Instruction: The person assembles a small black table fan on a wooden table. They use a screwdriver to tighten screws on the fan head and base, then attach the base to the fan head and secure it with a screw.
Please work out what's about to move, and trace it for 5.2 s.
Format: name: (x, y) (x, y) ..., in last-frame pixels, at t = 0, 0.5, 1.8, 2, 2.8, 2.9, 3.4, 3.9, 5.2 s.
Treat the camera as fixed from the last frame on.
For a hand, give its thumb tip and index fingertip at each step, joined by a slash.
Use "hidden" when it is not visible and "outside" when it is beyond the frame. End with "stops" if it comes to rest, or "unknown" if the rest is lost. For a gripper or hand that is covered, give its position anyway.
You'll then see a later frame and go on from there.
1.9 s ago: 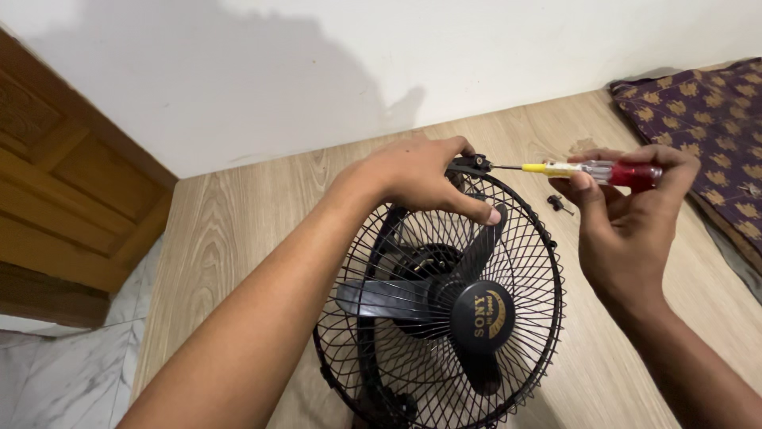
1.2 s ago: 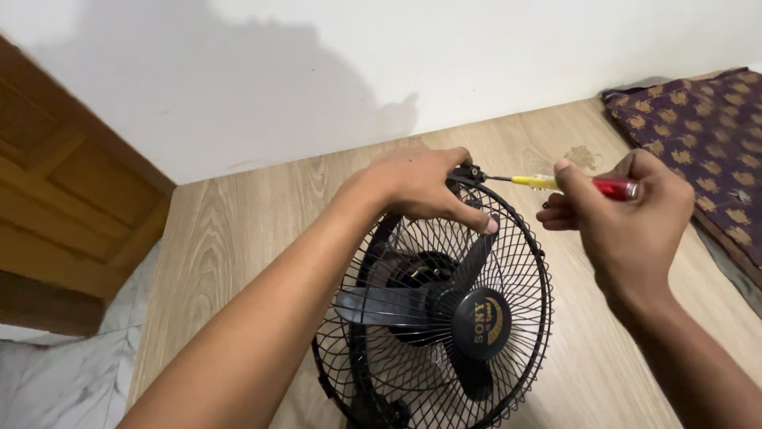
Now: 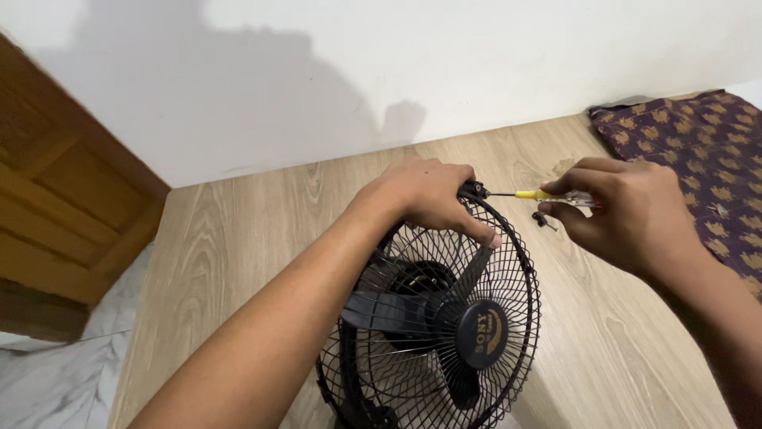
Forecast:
yellow and red tester screwdriver: (556, 197) (535, 207) (522, 206) (522, 201) (546, 186) (535, 186) (535, 196) (535, 206) (497, 189)
left hand: (490, 246)/(456, 191) (488, 249)/(451, 186) (486, 250)/(454, 192) (486, 250)/(454, 185) (487, 245)/(451, 190) (485, 243)/(433, 208) (488, 247)/(444, 208) (480, 245)/(441, 201) (479, 241)/(443, 184)
right hand: (547, 207)/(556, 190) (544, 207)/(550, 220) (530, 217)/(509, 203) (525, 210)/(506, 196) (537, 205)/(531, 187) (537, 197)/(524, 186) (545, 214)/(503, 191) (515, 201)/(503, 194) (525, 194)/(487, 185)

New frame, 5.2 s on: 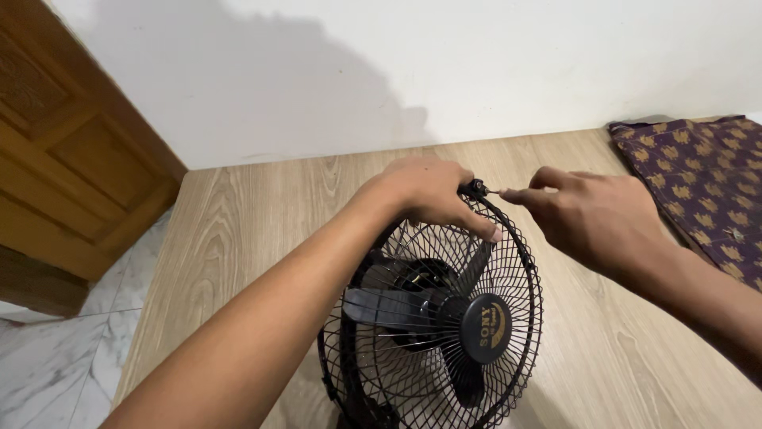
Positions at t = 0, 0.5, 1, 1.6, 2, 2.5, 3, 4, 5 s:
yellow and red tester screwdriver: (512, 194) (506, 198) (535, 210) (556, 210) (558, 208) (556, 206) (555, 201) stops
left hand: (492, 243)/(459, 186) (493, 246)/(460, 201) (490, 245)/(455, 206) (495, 242)/(458, 202) (495, 242)/(458, 206) (495, 241)/(458, 204) (497, 244)/(458, 206) (495, 243)/(455, 215) (502, 248)/(446, 230)
right hand: (540, 201)/(503, 191) (523, 210)/(511, 197) (516, 209)/(510, 204) (539, 212)/(541, 195) (561, 216)/(562, 205) (553, 220)/(559, 202) (551, 217)/(551, 197) (546, 212)/(543, 197) (552, 216)/(551, 194)

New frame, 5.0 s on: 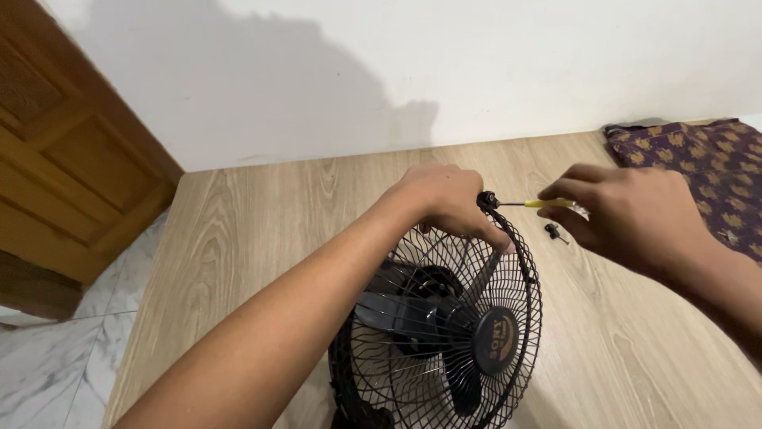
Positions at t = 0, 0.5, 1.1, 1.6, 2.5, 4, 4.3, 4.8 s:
small black table fan: (435, 317) (434, 316) (432, 317) (437, 318) (444, 325) (417, 326) (412, 316) (408, 297)
yellow and red tester screwdriver: (554, 204) (541, 212) (543, 217) (578, 199) (590, 293) (613, 312) stops
left hand: (502, 254)/(446, 235) (503, 254)/(448, 230) (503, 260)/(444, 234) (511, 261)/(456, 234) (528, 265)/(482, 226) (334, 342)/(352, 332) (351, 353)/(354, 333) (371, 372)/(366, 333)
right hand: (552, 221)/(552, 198) (548, 222)/(547, 210) (545, 213)/(552, 233) (581, 210)/(584, 198) (577, 294)/(584, 288) (533, 288)/(486, 298) (519, 267)/(480, 280) (499, 235)/(474, 265)

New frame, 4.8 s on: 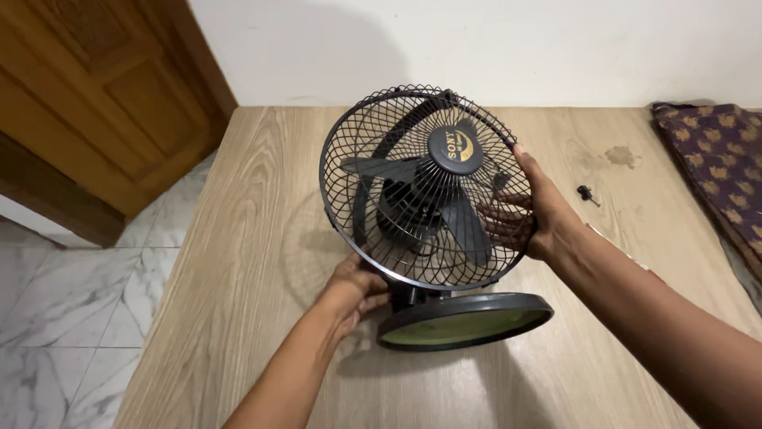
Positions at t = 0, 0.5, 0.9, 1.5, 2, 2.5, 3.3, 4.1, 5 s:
small black table fan: (425, 214) (421, 220) (420, 217) (418, 217) (422, 216) (428, 215) (461, 200) (464, 203) (450, 211)
left hand: (380, 281)/(381, 251) (380, 275)/(351, 256) (377, 272)/(386, 276) (377, 264)/(390, 269) (370, 272)/(382, 276) (374, 275)/(390, 286) (453, 262)/(459, 276) (431, 261)/(439, 269) (439, 280)/(445, 294)
right hand: (519, 148)/(493, 196) (513, 151)/(493, 203) (518, 154)/(484, 185) (487, 192)/(481, 209) (495, 178)/(503, 207) (516, 160)/(500, 188) (570, 167)/(544, 179) (569, 181)/(545, 189) (556, 176)/(534, 186)

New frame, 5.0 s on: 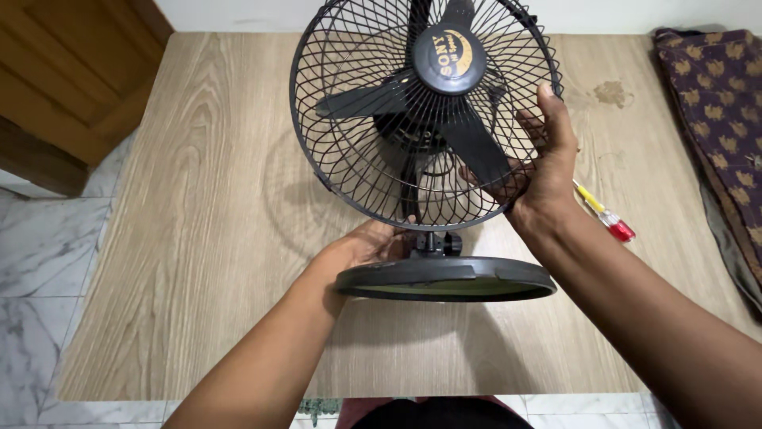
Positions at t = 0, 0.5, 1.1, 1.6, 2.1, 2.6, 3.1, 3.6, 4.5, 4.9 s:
small black table fan: (425, 141) (429, 136) (422, 133) (423, 129) stops
small black plastic fastener: (591, 139) (591, 139) (591, 139) (591, 139) (591, 139) (573, 140) (577, 130) (686, 115) (446, 285) (421, 276)
left hand: (413, 218)/(419, 232) (319, 182)/(356, 190) (341, 79)/(336, 117) (337, 83)/(347, 109) (331, 81)/(341, 102) (324, 80)/(336, 103) (329, 80)/(344, 104) (330, 82)/(347, 102) (319, 80)/(340, 95) (321, 79)/(342, 99)
right hand: (549, 89)/(520, 108) (549, 81)/(519, 103) (545, 81)/(513, 104) (549, 76)/(501, 101) (566, 150)/(566, 147) (567, 143)/(582, 146) (562, 136)/(581, 132) (588, 116)/(579, 99) (455, 224)/(435, 214) (448, 230)/(433, 217)

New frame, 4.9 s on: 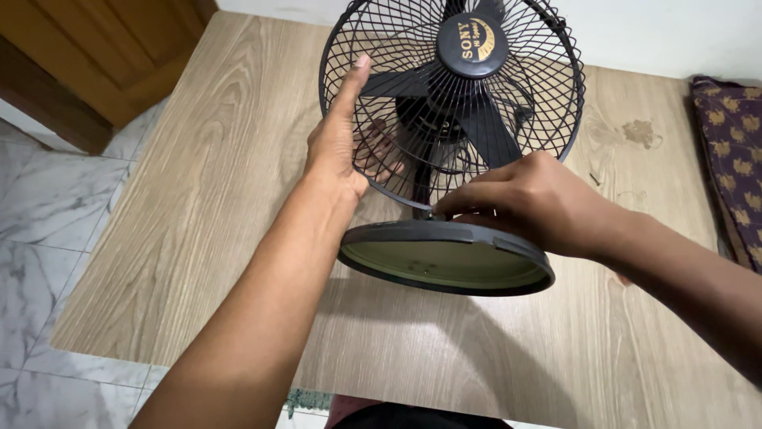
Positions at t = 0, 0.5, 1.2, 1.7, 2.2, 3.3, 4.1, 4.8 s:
small black table fan: (445, 126) (446, 125) (445, 125) (445, 124) (440, 126) (423, 124) stops
small black plastic fastener: (433, 214) (432, 214) (432, 215) (455, 219) (455, 219) hidden hidden hidden
left hand: (362, 61)/(376, 88) (365, 56)/(377, 91) (362, 63)/(375, 92) (359, 62)/(375, 90) (347, 94)/(365, 114) (339, 106)/(356, 117) (331, 84)/(368, 112) (331, 93)/(357, 112)
right hand: (459, 226)/(446, 212) (466, 232)/(439, 214) (464, 229)/(438, 217) (473, 217)/(455, 191) (646, 196)/(621, 217) (588, 192)/(598, 182) (444, 181)/(430, 188) (526, 135)/(509, 134)

